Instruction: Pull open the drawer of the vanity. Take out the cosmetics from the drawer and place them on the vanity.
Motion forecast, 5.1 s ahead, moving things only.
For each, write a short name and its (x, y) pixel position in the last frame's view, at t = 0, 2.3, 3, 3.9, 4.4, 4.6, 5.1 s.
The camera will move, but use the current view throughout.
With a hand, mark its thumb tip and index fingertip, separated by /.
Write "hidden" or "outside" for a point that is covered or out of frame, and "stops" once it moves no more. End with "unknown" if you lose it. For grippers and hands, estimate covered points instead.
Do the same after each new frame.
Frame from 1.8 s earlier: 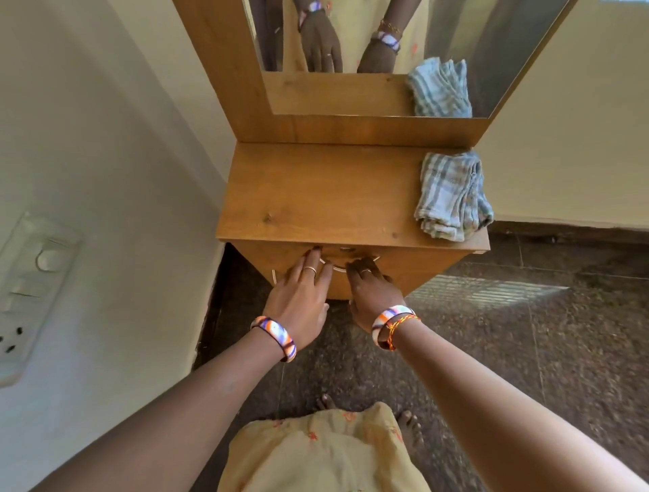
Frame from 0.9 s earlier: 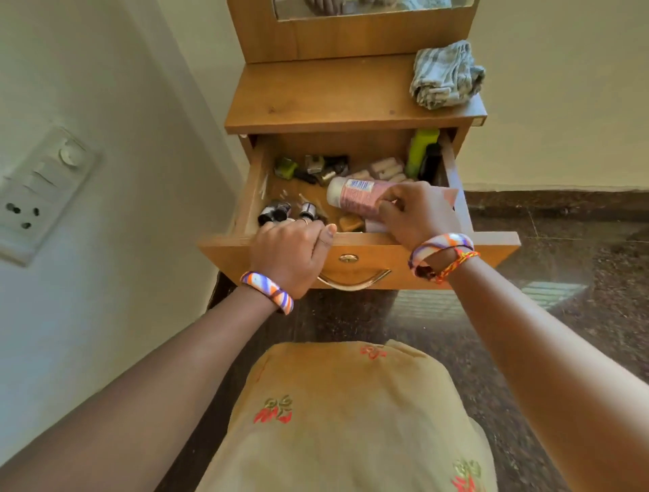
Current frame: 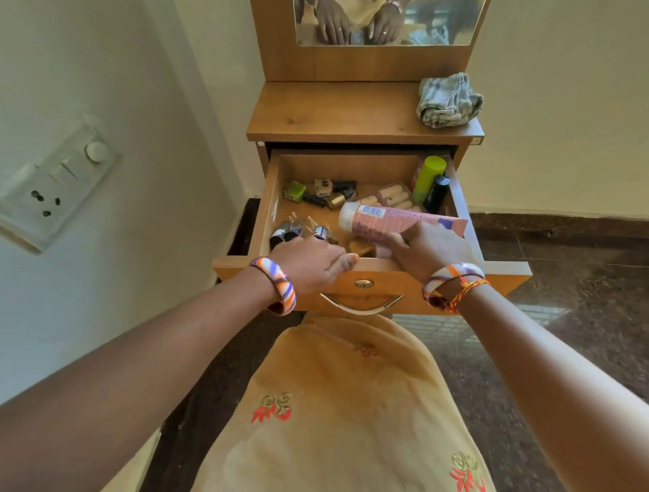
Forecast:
wooden vanity drawer: (363, 228) (371, 244) stops
green nail polish bottle: (301, 193) (273, 62) (276, 57) (268, 50) stops
beige nail polish bottle: (330, 188) (309, 63) hidden (271, 47) stops
rose glitter nail polish bottle: (294, 229) (294, 229) (294, 229) (291, 179) (289, 145) (285, 145) (270, 73)
black nail polish bottle with white label: (320, 233) (320, 233) (320, 233) (320, 233) (314, 244) (312, 243) (297, 81)
left hand: (356, 251)/(337, 267) (280, 54)/(266, 52) (273, 55)/(270, 58) (300, 249)/(314, 220) (305, 140)/(307, 146) (295, 120)/(297, 145) (281, 88)/(275, 75)
right hand: (384, 225)/(398, 237) (318, 44)/(318, 43) unknown

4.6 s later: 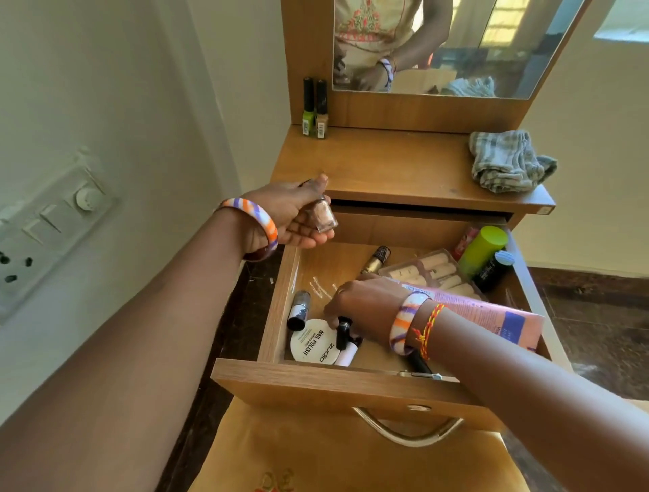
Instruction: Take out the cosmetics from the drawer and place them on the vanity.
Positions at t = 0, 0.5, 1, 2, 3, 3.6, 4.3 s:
rose glitter nail polish bottle: (320, 211) (302, 123) (308, 123) (307, 114) stops
black nail polish bottle with white label: (344, 331) (344, 143) (323, 129) (323, 113) stops
silver nail polish with white-labelled cap: (298, 310) (298, 310) (298, 310) hidden (313, 149) (308, 131) (305, 132)
gold nail polish with patterned black cap: (376, 261) (376, 261) (376, 261) (371, 267) (364, 246) (329, 136) (322, 138)
left hand: (332, 179)/(331, 208) (313, 137)/(306, 122) (307, 120)/(298, 112) (316, 307)/(317, 296) (329, 155)/(320, 161) (317, 134)/(301, 126) (309, 143)/(283, 119)
right hand: (339, 316)/(320, 311) (341, 136)/(341, 132) (321, 116)/(322, 117) (375, 255)/(365, 246) (371, 252)/(362, 234) (322, 131)/(331, 119) (322, 153)/(333, 131)

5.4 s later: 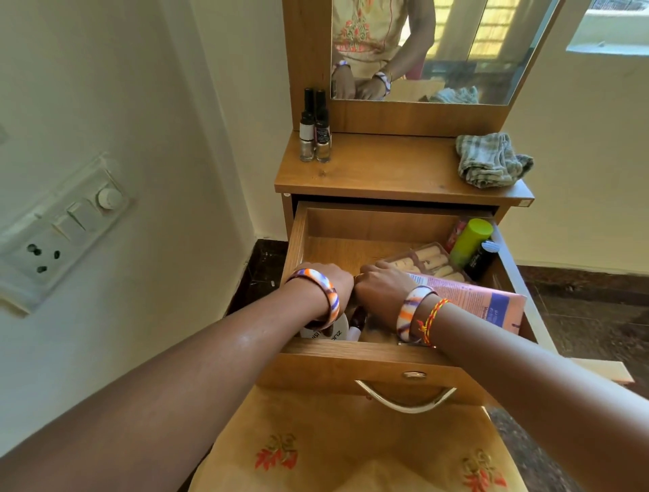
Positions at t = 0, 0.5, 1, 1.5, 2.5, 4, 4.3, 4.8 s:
round white nail polish remover tub: (327, 327) (347, 195) (388, 144) (366, 136) (363, 134) stops
maroon nail polish with white cap: (356, 325) (377, 237) (416, 144) (395, 127) (393, 119) stops
large pink tube with white cap: (456, 302) (456, 302) (456, 302) (456, 302) (456, 302) (432, 239) (418, 164) (405, 150)
left hand: (336, 309)/(333, 299) (350, 180)/(336, 184) (372, 144)/(374, 132) (379, 147)/(358, 134) (376, 158)/(359, 124) (408, 265)/(385, 202) (377, 182)/(373, 137) (381, 166)/(361, 135)
right hand: (348, 298)/(342, 289) (382, 239)/(371, 227) (407, 153)/(414, 151) (387, 141)/(399, 135) (386, 153)/(398, 134) (428, 268)/(424, 224) (416, 191)/(413, 135) (410, 158)/(397, 120)

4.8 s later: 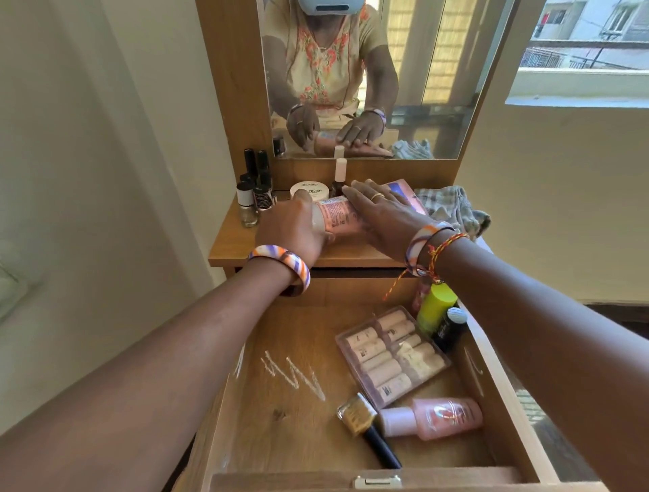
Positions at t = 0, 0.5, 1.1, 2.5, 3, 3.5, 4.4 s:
large pink tube with white cap: (355, 213) (349, 211) (351, 212) (351, 212) (354, 212) (352, 207) (351, 198)
clear plastic case of false nails: (392, 354) (392, 354) (392, 354) (351, 328) (370, 275) (360, 260) (349, 236)
left hand: (329, 232)/(306, 199) (318, 225)/(304, 197) (339, 261)/(329, 231) (313, 327)/(313, 332) (319, 217)/(306, 219) (318, 209)/(319, 186) (311, 210)/(310, 174)
right hand: (362, 221)/(344, 181) (376, 219)/(336, 179) (386, 227)/(366, 214) (372, 354)/(380, 350) (388, 310)/(390, 301) (366, 282)/(373, 272) (350, 253)/(352, 243)

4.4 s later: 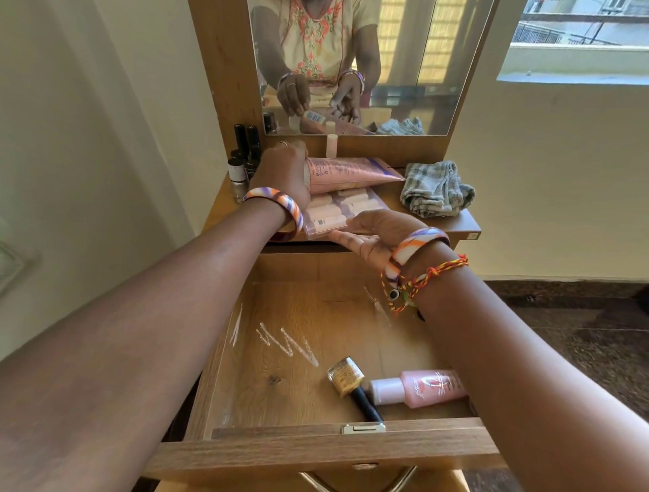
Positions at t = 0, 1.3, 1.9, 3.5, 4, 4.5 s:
lime green bottle: (431, 277) (431, 277) (430, 284) (391, 136) (393, 143) (395, 149)
black deodorant bottle: (437, 298) (437, 298) (439, 300) hidden (404, 150) (407, 152)
left hand: (302, 186)/(300, 150) (412, 232)/(417, 214) (419, 280)/(441, 243) (402, 114)/(386, 97) unknown
right hand: (341, 226)/(343, 218) (434, 270)/(438, 257) (435, 293)/(440, 271) unknown

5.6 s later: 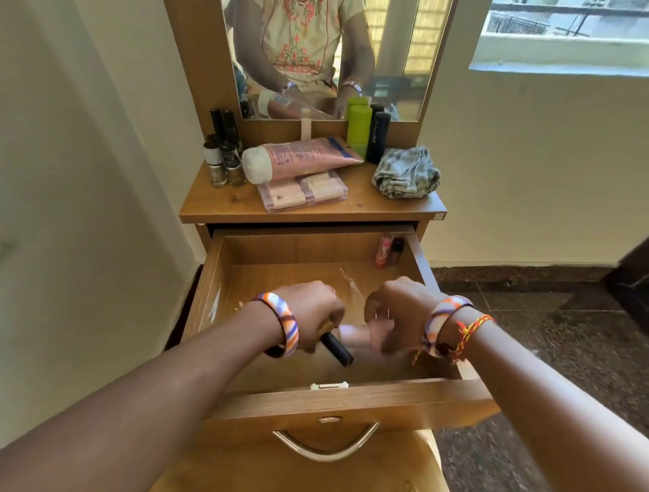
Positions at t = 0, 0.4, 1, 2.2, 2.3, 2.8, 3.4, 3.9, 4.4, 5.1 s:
square gold nail polish with long black cap: (330, 340) (308, 177) (332, 175) (318, 176) (318, 176) (318, 176) (318, 176) (318, 176) (318, 176) hidden
small pink bottle with pale cap: (370, 336) (378, 192) (359, 187) (360, 180) stops
pink lip balm stick: (383, 250) (383, 250) (383, 250) (383, 250) hidden hidden hidden (356, 263) (266, 193) (217, 182)
small peach bottle with black cap: (396, 252) (396, 252) (396, 252) (396, 252) hidden hidden hidden hidden (310, 207) (231, 184)
left hand: (319, 342)/(338, 319) (321, 186)/(294, 175) (324, 173)/(312, 157) (349, 204)/(351, 190) (369, 251)/(372, 244) (386, 239)/(389, 230) (380, 246)/(381, 241) (360, 238)/(361, 228) (263, 170)/(252, 143) (208, 150)/(207, 134)
right hand: (376, 346)/(363, 319) (366, 182)/(384, 189) (356, 198)/(361, 179) (406, 242)/(400, 229) (400, 246)/(391, 238) (408, 228)/(402, 231) (396, 236)/(392, 237) (395, 239)/(400, 238) (320, 197)/(312, 183) (224, 149)/(217, 142)

